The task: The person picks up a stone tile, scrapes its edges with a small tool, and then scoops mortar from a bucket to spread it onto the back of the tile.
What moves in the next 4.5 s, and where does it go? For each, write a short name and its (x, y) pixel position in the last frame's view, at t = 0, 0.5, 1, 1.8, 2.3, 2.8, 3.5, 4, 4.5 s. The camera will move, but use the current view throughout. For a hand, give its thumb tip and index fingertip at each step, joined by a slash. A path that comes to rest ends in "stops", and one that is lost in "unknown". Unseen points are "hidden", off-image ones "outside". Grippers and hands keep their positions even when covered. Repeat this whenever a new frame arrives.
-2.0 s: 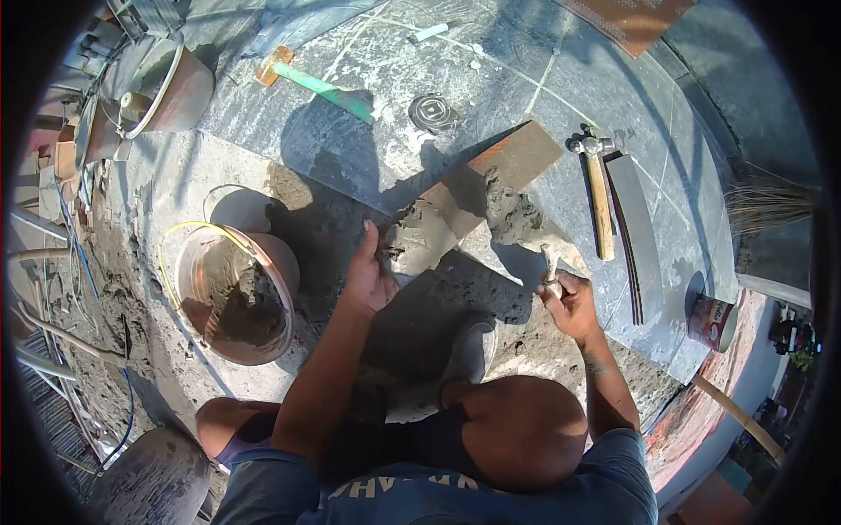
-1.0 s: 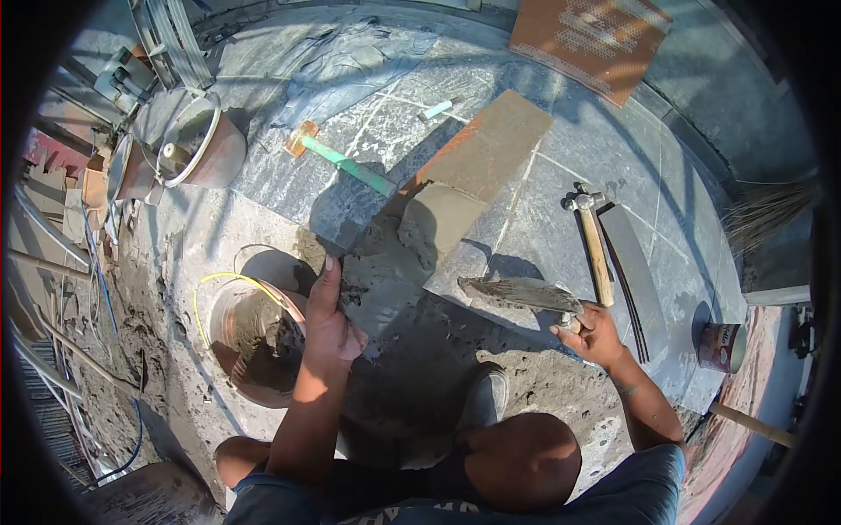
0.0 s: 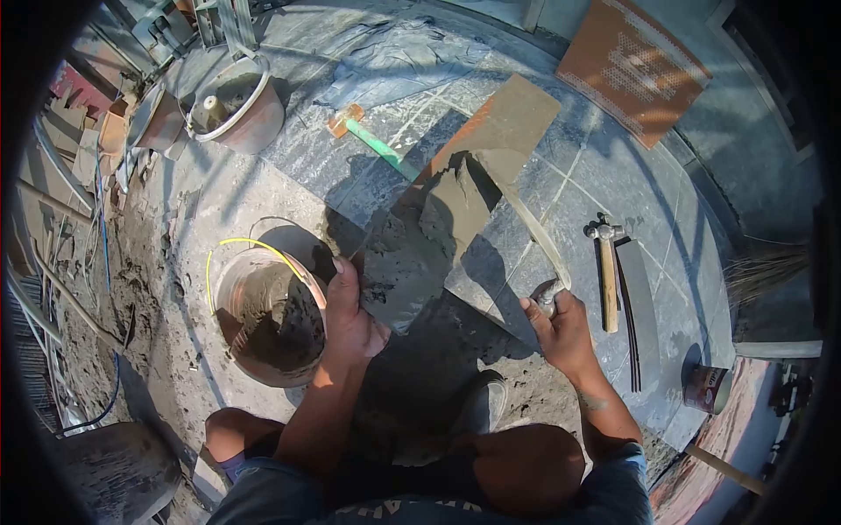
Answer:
long rectangular stone tile: (455, 199) (439, 203) (441, 204) (446, 205) (437, 197) (488, 288) (503, 289) (523, 281) (523, 281)
wooden-handled mortar trowel: (534, 230) (477, 335) (562, 224) (558, 222) (471, 331) (545, 322) (491, 301) (302, 315) (327, 334)
mortar bucket with yellow handle: (272, 315) (272, 315) (272, 315) (272, 315) (272, 315) (272, 315) (272, 315) (272, 315) (289, 328)
left hand: (333, 258)/(385, 237) (318, 252)/(376, 238) (318, 261)/(367, 243) (330, 269)/(374, 253) (337, 262)/(372, 250) (399, 305)/(423, 311) (403, 297)/(428, 308) (195, 316)/(204, 317) (250, 344)/(236, 311)
right hand: (530, 309)/(539, 309) (503, 374)/(502, 352) (539, 308)/(549, 310) (541, 297)/(533, 295) (489, 394)/(487, 393) (532, 378)/(541, 382) (500, 364)/(510, 362) (332, 348)/(347, 329) (342, 361)/(355, 348)

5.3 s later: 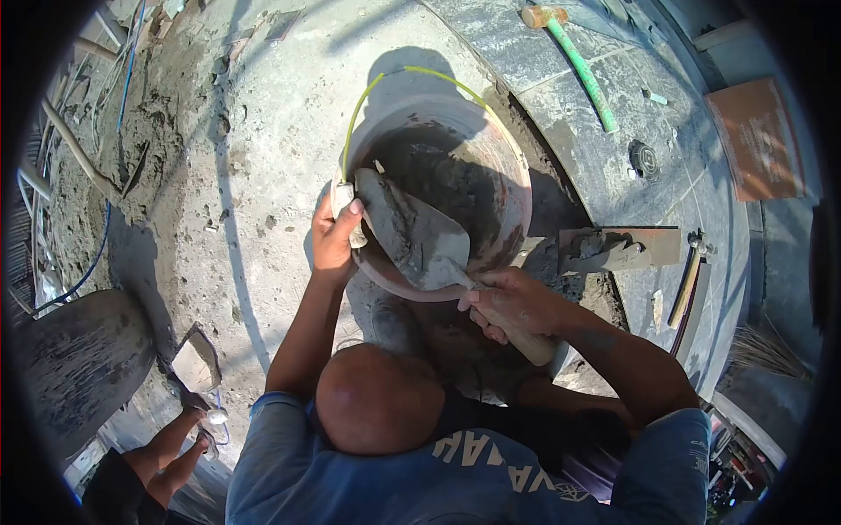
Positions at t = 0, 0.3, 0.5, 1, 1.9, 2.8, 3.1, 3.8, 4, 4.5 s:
long rectangular stone tile: (620, 249) (620, 249) (620, 249) (596, 246) (645, 221) (685, 230) (682, 222) (691, 211) (700, 213) (693, 201)
wooden-handled mortar trowel: (431, 249) (597, 263) (668, 291) (664, 327) (708, 283) (688, 279) (686, 306) (667, 310) (749, 276) (679, 267)
mortar bucket with yellow handle: (436, 197) (419, 197) stops
left hand: (357, 202)/(358, 177) (328, 197)/(321, 180) (408, 196)/(383, 157) (571, 211)/(589, 239) (658, 206)/(662, 214) (686, 210)/(705, 224) (673, 197)/(689, 214) (664, 183)/(686, 195) (669, 189)/(688, 199) (635, 183)/(660, 184)
right hand: (474, 292)/(474, 309) (629, 320)/(621, 329) (676, 349)/(668, 351) (658, 374)/(647, 371) (681, 313)/(679, 316) (682, 312)/(695, 304) (682, 332)/(692, 319) (668, 336)/(673, 327) (726, 292)/(725, 296) (667, 302)/(678, 296)

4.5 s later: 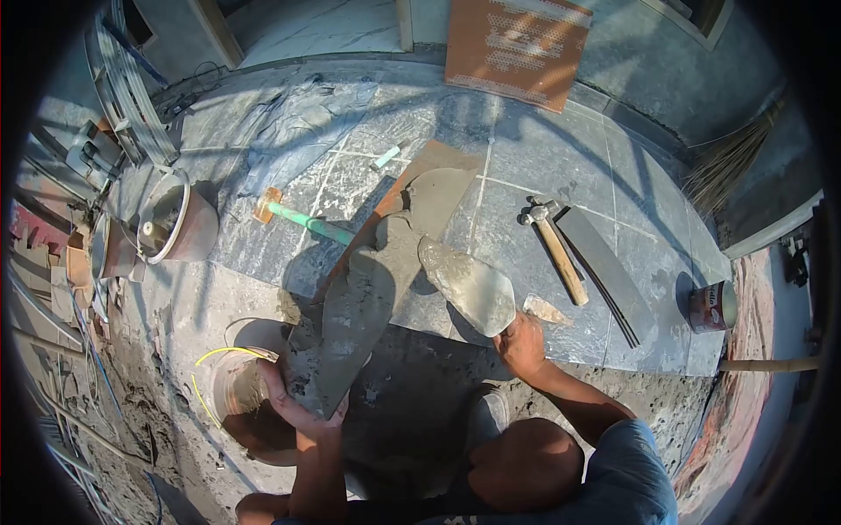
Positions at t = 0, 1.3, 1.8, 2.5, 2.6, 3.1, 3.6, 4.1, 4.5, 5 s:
long rectangular stone tile: (384, 262) (410, 325) (454, 326) (438, 327) (438, 326) (449, 316) stops
wooden-handled mortar trowel: (476, 291) (558, 288) (530, 377) (335, 342) (313, 350) (250, 382) (269, 410) (275, 436) (320, 408) (521, 343)
left hand: (257, 363)/(293, 327) (329, 352)/(368, 338) (391, 346)/(419, 342) (359, 343)/(396, 330) (363, 340)/(400, 327) (304, 448)/(301, 447) (229, 420)/(229, 408) (226, 421)/(225, 411) (205, 431)/(192, 420) (357, 352)/(378, 361)
right hand: (493, 330)/(500, 313) (560, 346)/(562, 353) (517, 356)/(527, 364) (364, 389)/(385, 379) (341, 395)/(359, 381) (275, 399)/(283, 380) (287, 417)/(295, 416) (288, 445)/(308, 442) (350, 423)/(374, 429) (554, 386)/(544, 393)

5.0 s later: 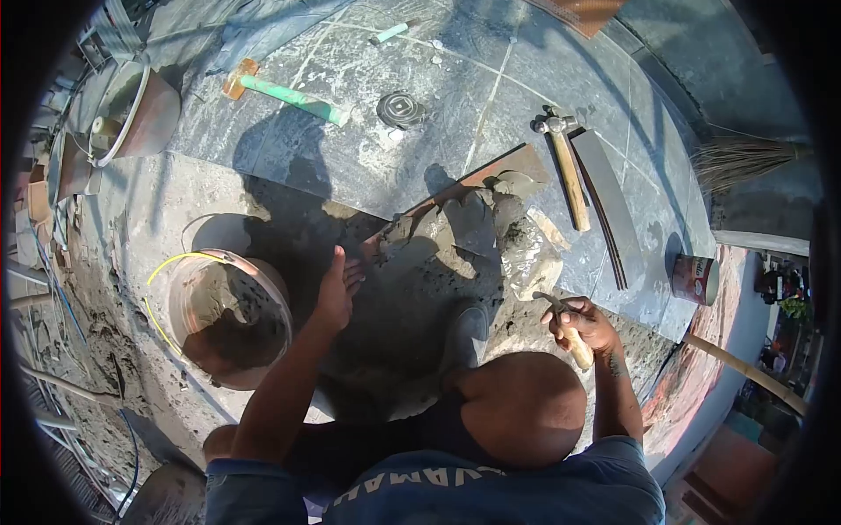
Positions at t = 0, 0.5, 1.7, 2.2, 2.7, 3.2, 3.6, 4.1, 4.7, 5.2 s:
long rectangular stone tile: (453, 214) (456, 221) (467, 200) (468, 188) (477, 184) (488, 182) (488, 185) (494, 177) (481, 169) (476, 167)
wooden-handled mortar trowel: (530, 260) (545, 249) (586, 224) (586, 225) (587, 227) (588, 226) (587, 225) (586, 224) (582, 217) (588, 216)
left hand: (334, 249)/(355, 260) (349, 234)/(411, 237) (419, 208)/(448, 201) (409, 179)/(439, 162) (413, 179)/(429, 153) (423, 188)/(444, 152) (441, 201)/(438, 158) (452, 188)/(451, 147) (485, 217)/(450, 133) (454, 204)/(433, 124)
right hand: (561, 316)/(546, 321) (567, 299)/(548, 305) (579, 268)/(564, 272) (579, 271)/(565, 276) (579, 271)/(567, 277) (580, 270)/(565, 274) (580, 269)/(563, 273) (582, 268)/(565, 272) (584, 261)/(566, 265) (584, 263)/(568, 266)

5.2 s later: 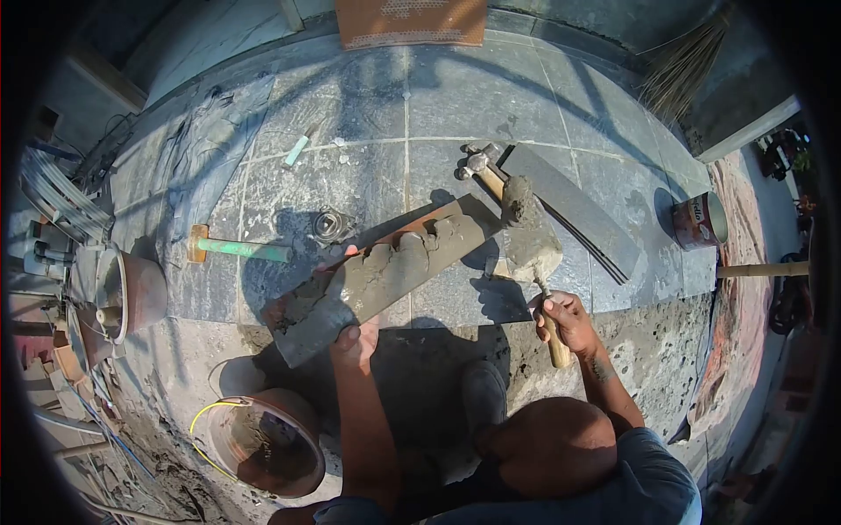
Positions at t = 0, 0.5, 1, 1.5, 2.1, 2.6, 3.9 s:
long rectangular stone tile: (381, 276) (267, 351) (223, 403) (215, 402) (158, 489) (207, 491) (191, 507)
wooden-handled mortar trowel: (532, 249) (454, 201) (439, 286) (489, 237) (284, 330) (256, 433) (169, 437)
left hand: (360, 330)/(325, 258) (245, 474)/(181, 378) (231, 520)/(157, 434) (200, 518)/(148, 437) outside outside/(194, 502) outside
right hand: (545, 301)/(533, 308) (487, 270)/(506, 255) (486, 322)/(493, 302) (488, 315)/(488, 288) (348, 378)/(344, 347) (284, 445)/(281, 434) (211, 465)/(195, 453)

